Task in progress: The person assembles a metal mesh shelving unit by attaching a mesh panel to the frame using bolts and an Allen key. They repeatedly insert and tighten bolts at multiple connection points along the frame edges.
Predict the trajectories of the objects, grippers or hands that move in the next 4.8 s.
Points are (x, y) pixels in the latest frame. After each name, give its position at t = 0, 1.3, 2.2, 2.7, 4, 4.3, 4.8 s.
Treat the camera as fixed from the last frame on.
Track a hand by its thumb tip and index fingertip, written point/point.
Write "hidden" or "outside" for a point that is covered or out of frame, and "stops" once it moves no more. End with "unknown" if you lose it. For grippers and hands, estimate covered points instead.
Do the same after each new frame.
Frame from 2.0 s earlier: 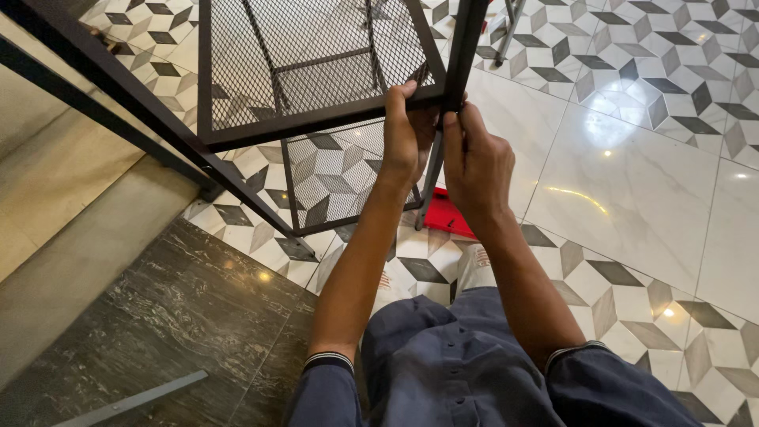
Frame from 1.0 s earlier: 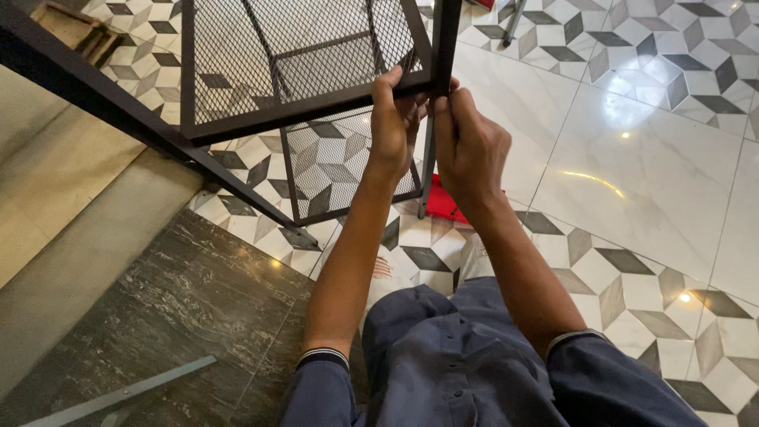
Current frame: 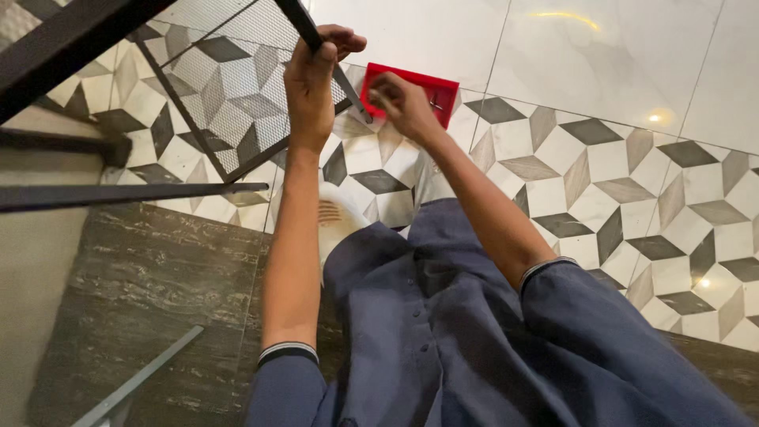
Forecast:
black metal mesh shelving unit: (196, 77) outside outside stops
silver Allen key: (434, 104) (412, 11) outside outside outside outside outside
left hand: (330, 46)/(347, 34) outside outside outside outside outside outside
right hand: (376, 95)/(374, 88) (424, 10)/(408, 17) outside outside outside outside outside

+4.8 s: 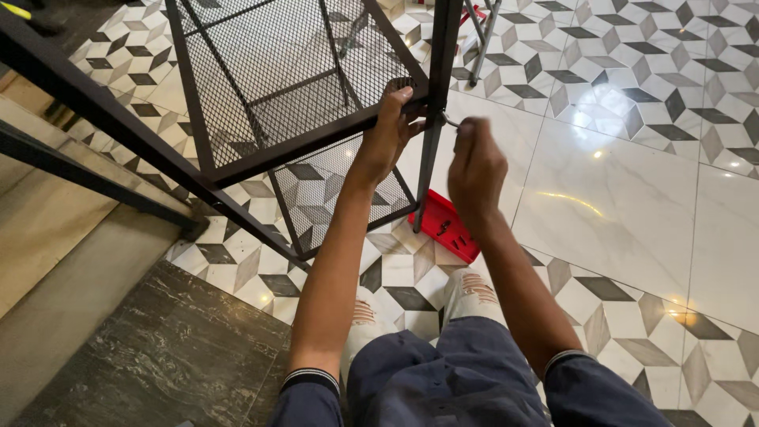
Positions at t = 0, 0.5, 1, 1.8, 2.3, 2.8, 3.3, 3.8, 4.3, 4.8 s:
black metal mesh shelving unit: (308, 122) (303, 124) (302, 121) (306, 124) (306, 128) (313, 136) (322, 129) (286, 153) (273, 164) (272, 164)
silver Allen key: (452, 122) (428, 141) (426, 135) (441, 121) (480, 94) (457, 132) (472, 77) (459, 133) (441, 210) (415, 202)
left hand: (407, 93)/(427, 94) (405, 94)/(433, 100) (406, 92)/(433, 98) (403, 100)/(422, 103) (374, 190)/(368, 184) (219, 206)/(261, 199) (317, 201)/(342, 214) (394, 208)/(413, 220) (362, 162)/(393, 177) (364, 166)/(387, 182)
right hand: (468, 127)/(462, 133) (418, 166)/(420, 151) (425, 146)/(432, 138) (429, 116)/(440, 115) (475, 110)/(466, 106) (455, 134)/(445, 138) (473, 72)/(469, 67) (476, 65)/(464, 60) (446, 207)/(446, 204) (431, 210)/(418, 205)

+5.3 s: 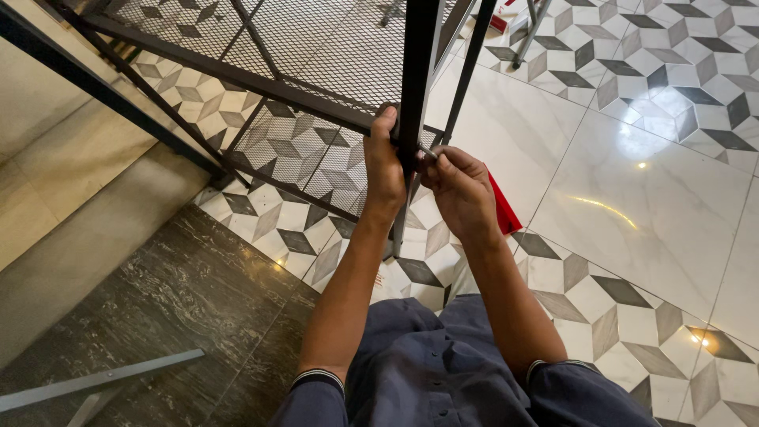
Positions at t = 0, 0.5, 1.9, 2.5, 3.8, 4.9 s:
silver Allen key: (427, 153) (429, 152) (421, 170) (422, 157) (433, 134) hidden
left hand: (384, 112)/(406, 132) (390, 106)/(400, 138) (392, 109)/(426, 130) (393, 114)/(415, 132) (389, 110)/(400, 124) (351, 139)/(369, 132)
right hand: (445, 159)/(430, 159) (434, 162)/(435, 151) (415, 192)/(432, 162) (419, 154)/(442, 153) (460, 96)/(441, 144) (408, 198)/(409, 186)

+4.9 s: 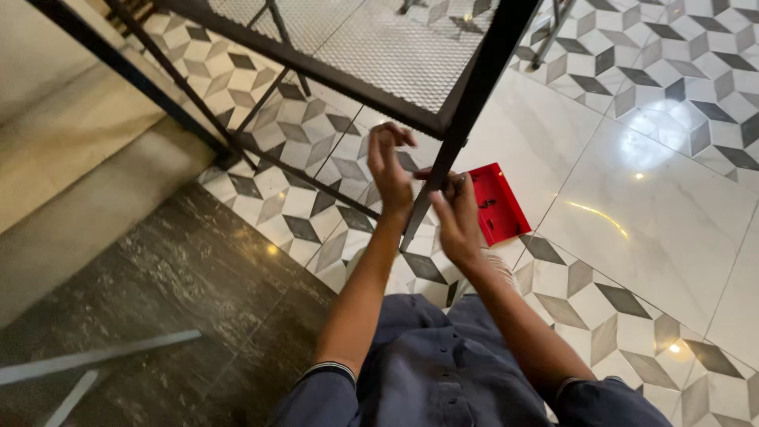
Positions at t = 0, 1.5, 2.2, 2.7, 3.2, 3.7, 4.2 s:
black metal mesh shelving unit: (332, 89) (364, 134) (369, 131) (372, 116) (407, 108) (433, 112) (437, 98)
left hand: (384, 130)/(401, 124) (409, 198)/(409, 192) (264, 188)/(260, 188) (323, 207)/(324, 210) (434, 212)/(429, 212) (489, 174)/(488, 148) (531, 125)/(560, 118)
right hand: (436, 196)/(439, 183) (482, 178)/(479, 176) (427, 174)/(431, 171) (415, 154)/(418, 152) (450, 172)/(450, 172) (519, 173)/(500, 166) (535, 175)/(511, 183)

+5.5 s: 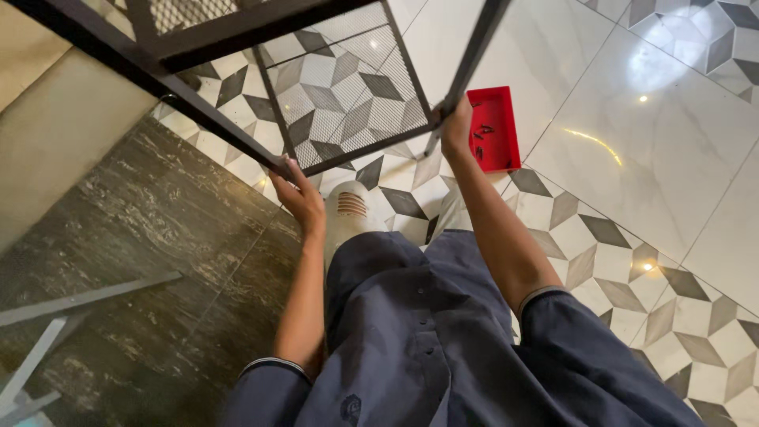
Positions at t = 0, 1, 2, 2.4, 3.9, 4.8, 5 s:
black metal mesh shelving unit: (320, 65) (356, 38) outside outside outside outside outside
small black bolt: hidden hidden (496, 48) outside outside outside outside
left hand: (291, 161)/(278, 153) (418, 53)/(416, 28) outside outside outside outside outside
right hand: (462, 92)/(443, 104) (491, 160)/(488, 155) (503, 58)/(505, 52) outside outside outside outside

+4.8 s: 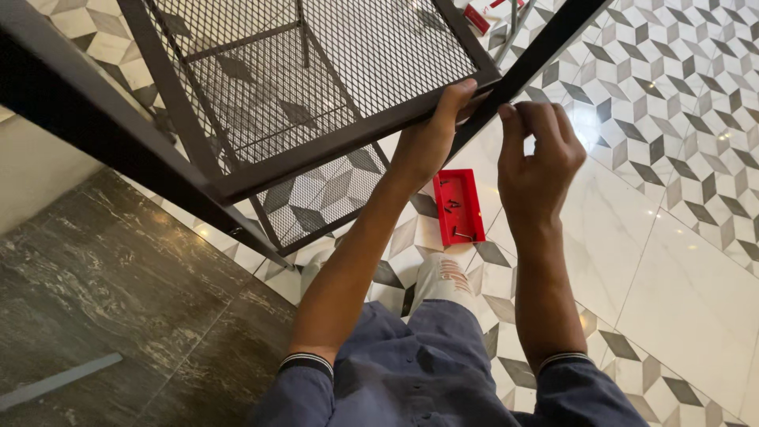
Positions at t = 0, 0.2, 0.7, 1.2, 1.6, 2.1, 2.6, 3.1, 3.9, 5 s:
black metal mesh shelving unit: (308, 113) (305, 108) (305, 108) (305, 105) (308, 105) (307, 106) (304, 96) (303, 90) (300, 83) (296, 100)
left hand: (465, 86)/(480, 87) (463, 86)/(482, 87) (460, 88)/(485, 92) (456, 87)/(482, 89) (456, 87)/(479, 91) (455, 84)/(478, 87) (448, 88)/(469, 89) (445, 81)/(468, 83) (446, 81)/(466, 82) (438, 155)/(435, 128)
right hand: (508, 103)/(515, 113) (506, 109)/(511, 119) (517, 104)/(502, 131) (516, 107)/(506, 125) (511, 110)/(504, 128) (510, 101)/(495, 126) (512, 103)/(504, 127) (506, 103)/(500, 123) (503, 108)/(508, 127) (495, 175)/(492, 183)

